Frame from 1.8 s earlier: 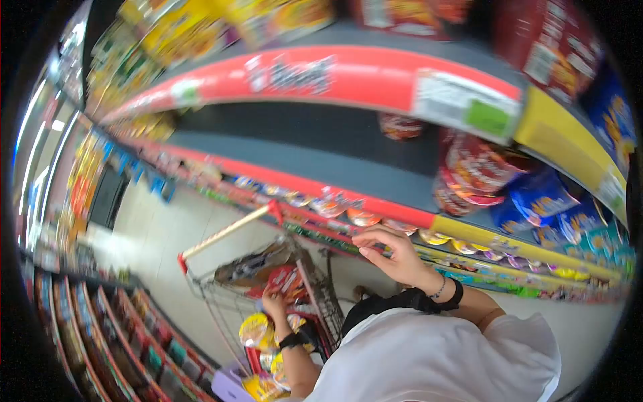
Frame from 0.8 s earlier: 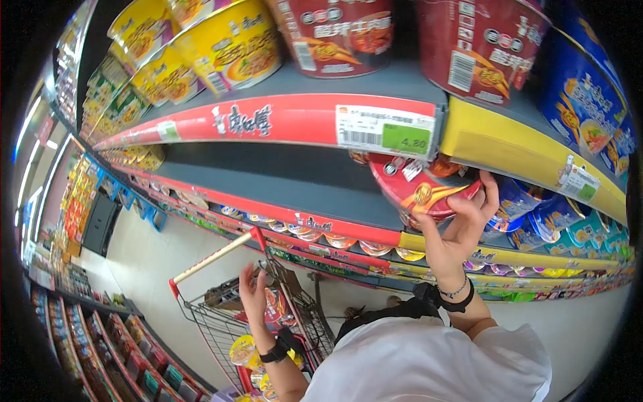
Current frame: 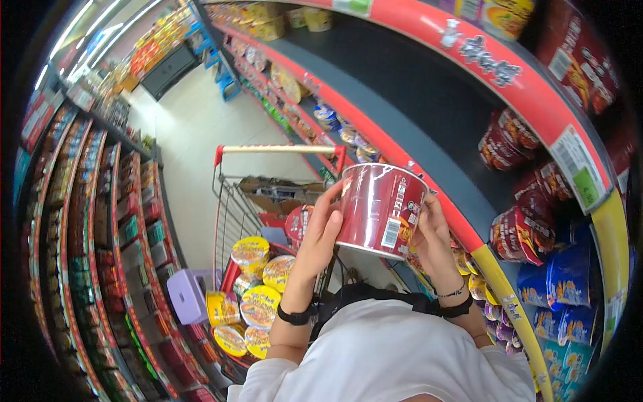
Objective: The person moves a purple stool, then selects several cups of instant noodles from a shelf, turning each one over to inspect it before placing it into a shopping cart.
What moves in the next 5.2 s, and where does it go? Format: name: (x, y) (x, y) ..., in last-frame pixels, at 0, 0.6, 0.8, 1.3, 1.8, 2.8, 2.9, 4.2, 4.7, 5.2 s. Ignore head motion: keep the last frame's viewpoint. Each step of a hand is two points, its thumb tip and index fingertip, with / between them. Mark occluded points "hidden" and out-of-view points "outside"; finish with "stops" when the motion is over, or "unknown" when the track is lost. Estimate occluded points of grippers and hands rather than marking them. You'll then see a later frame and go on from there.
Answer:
dark red noodle cup: (380, 211) (298, 215) (302, 214) stops
dark red noodle cup: (520, 236) (520, 236) (520, 236) (520, 236) (525, 228) (388, 205) (387, 207) (412, 221) (414, 234) (384, 222)
left hand: (340, 211)/(340, 183) (309, 237)/(276, 212) (314, 233)/(281, 212) (404, 202)/(387, 161) (475, 248)/(485, 197) (356, 233)/(339, 197) (354, 236)/(339, 201) (385, 279)/(357, 227) (380, 255)/(361, 204) (362, 237)/(334, 190)
right hand: (420, 212)/(417, 192) (318, 247)/(314, 228) (328, 252)/(324, 235) (493, 244)/(506, 240) (502, 258)/(516, 251) (434, 214)/(435, 188) (434, 215)/(434, 189) (460, 200)/(430, 189) (447, 220)/(422, 209) (432, 207)/(430, 184)

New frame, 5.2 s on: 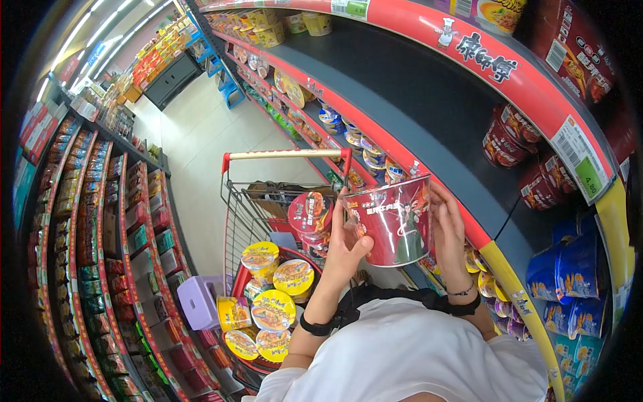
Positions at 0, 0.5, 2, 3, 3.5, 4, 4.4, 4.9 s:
dark red noodle cup: (391, 222) (393, 217) (408, 222) (407, 218) (361, 215) (249, 212) (266, 216) (270, 216)
left hand: (370, 237)/(341, 192) (360, 219)/(343, 188) (379, 239)/(374, 201) (370, 224)/(362, 195) (374, 249)/(316, 203) (265, 234)/(238, 214) (280, 227)/(259, 217) (285, 232)/(265, 212)
right hand: (438, 205)/(435, 182) (424, 225)/(434, 182) (449, 218)/(433, 201) (447, 212)/(439, 193) (398, 221)/(397, 197) (277, 223)/(274, 194) (294, 232)/(289, 211) (300, 235)/(295, 217)

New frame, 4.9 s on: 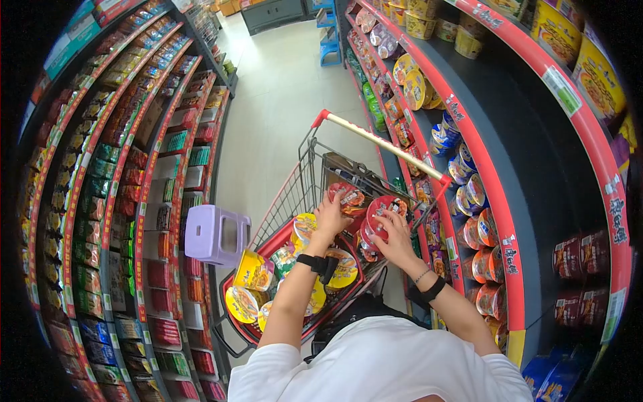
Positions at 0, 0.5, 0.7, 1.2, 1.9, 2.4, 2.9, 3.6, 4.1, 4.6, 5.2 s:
dark red noodle cup: (594, 311) (584, 311) (581, 311) (574, 311) (576, 322) (574, 305) (484, 258) (407, 268) (355, 247) (359, 246) (359, 242)
dark red noodle cup: (567, 312) (567, 312) (567, 312) (560, 309) (543, 322) (547, 318) stops
left hand: (351, 222)/(342, 193) (467, 233)/(473, 205) (523, 276)/(537, 252) (568, 301)/(575, 282) (553, 326)/(568, 269) (545, 332)/(563, 257) (464, 278)/(464, 231) (381, 267)/(363, 230) (358, 273)/(330, 229) (336, 251)/(319, 226) (454, 258)/(454, 227)
right hand: (374, 238)/(378, 217) (504, 247)/(511, 237) (561, 290)/(573, 290) (574, 317)/(576, 327) (546, 342)/(566, 348) (545, 334)/(569, 327) (509, 272)/(501, 250) (449, 242)/(424, 234) (385, 259)/(380, 247) (386, 269)/(381, 256) (451, 283)/(448, 268)

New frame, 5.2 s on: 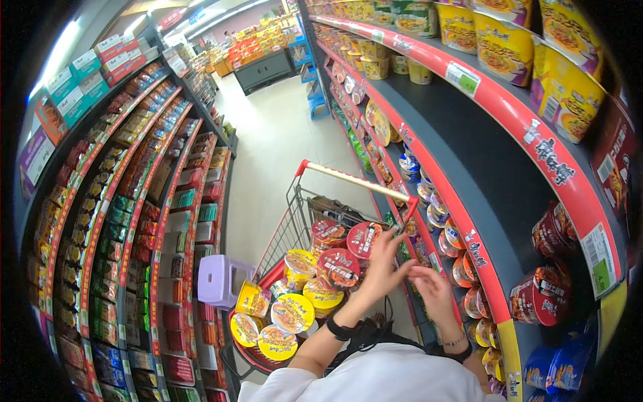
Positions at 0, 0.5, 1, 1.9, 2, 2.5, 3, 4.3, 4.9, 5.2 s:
dark red noodle cup: (540, 297) (540, 297) (541, 293) (333, 273) (310, 271) (295, 275) stops
dark red noodle cup: (565, 223) (565, 223) (565, 223) (565, 223) (565, 223) (565, 223) (565, 223) (550, 256) (411, 237) (279, 252)
dark red noodle cup: (548, 237) (548, 237) (548, 237) (548, 237) (548, 237) (548, 237) (548, 237) (521, 279) (528, 264) (528, 264)
left hand: (412, 262)/(404, 233) (511, 308)/(526, 252) (522, 313)/(532, 250) (335, 305)/(295, 263) (311, 301)/(277, 262) (294, 292)/(273, 263) (358, 289)/(346, 254) (543, 277)/(552, 213) (410, 279)/(365, 210) (298, 283)/(246, 245)
right hand: (413, 283)/(409, 271) (527, 332)/(540, 329) (541, 318)/(567, 312) (351, 300)/(363, 268) (329, 296)/(336, 267) (311, 287)/(311, 270) (370, 270)/(371, 256) (553, 284)/(576, 273) (412, 288)/(465, 224) (297, 279)/(311, 228)

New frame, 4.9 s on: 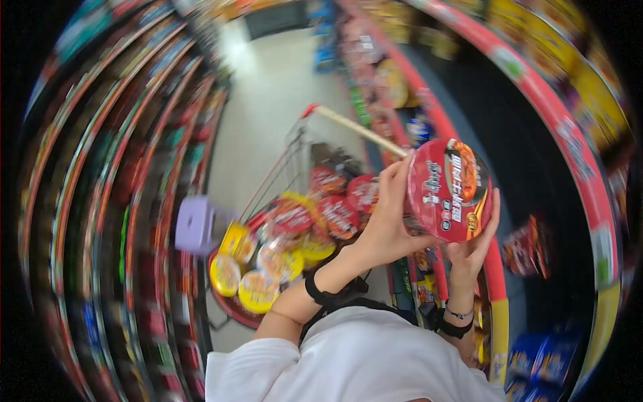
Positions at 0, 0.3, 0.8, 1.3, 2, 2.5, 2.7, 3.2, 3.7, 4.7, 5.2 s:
dark red noodle cup: (447, 191) (292, 189) (240, 187) (258, 206) (272, 176) (304, 186) hidden hidden hidden hidden hidden
dark red noodle cup: (525, 248) (525, 248) (525, 248) (525, 248) (525, 248) (525, 248) (525, 248) (525, 248) (507, 224) (265, 170) (289, 177)
left hand: (436, 236)/(412, 151) (306, 228)/(254, 178) (255, 205)/(220, 183) (267, 214)/(237, 196) (276, 187)/(256, 173) (269, 169)/(266, 159) (305, 202)/(302, 180) (494, 254)/(507, 223) (490, 253)/(502, 205) (275, 183)/(257, 164) (283, 179)/(278, 162)
right hand: (451, 242)/(494, 191) (310, 223)/(331, 167) (255, 192)/(255, 180) (264, 192)/(274, 196) (295, 184)/(298, 187) (332, 182)/(329, 182) (370, 193)/(366, 189) (528, 267)/(559, 273) (520, 248)/(522, 231) (295, 190)/(296, 182) (308, 193)/(308, 188)

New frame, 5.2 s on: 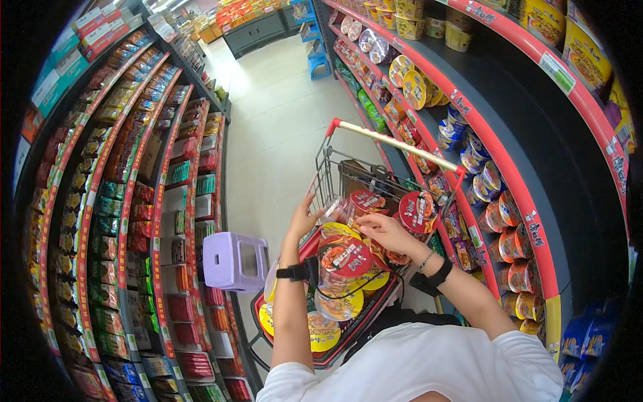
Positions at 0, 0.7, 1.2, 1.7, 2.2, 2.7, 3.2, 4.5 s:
blue noodle cup: (599, 337) (599, 337) hidden (592, 300) (553, 292) (552, 286) (558, 289) (564, 296)
left hand: (323, 211)/(312, 193) (542, 329)/(563, 294) (590, 345)/(612, 304) (572, 333)/(585, 279) (548, 298)/(537, 267) (543, 283)/(536, 258) (549, 295)/(546, 264) (541, 295)/(535, 298)
right hand: (362, 229)/(359, 222) (570, 296)/(577, 289) unknown

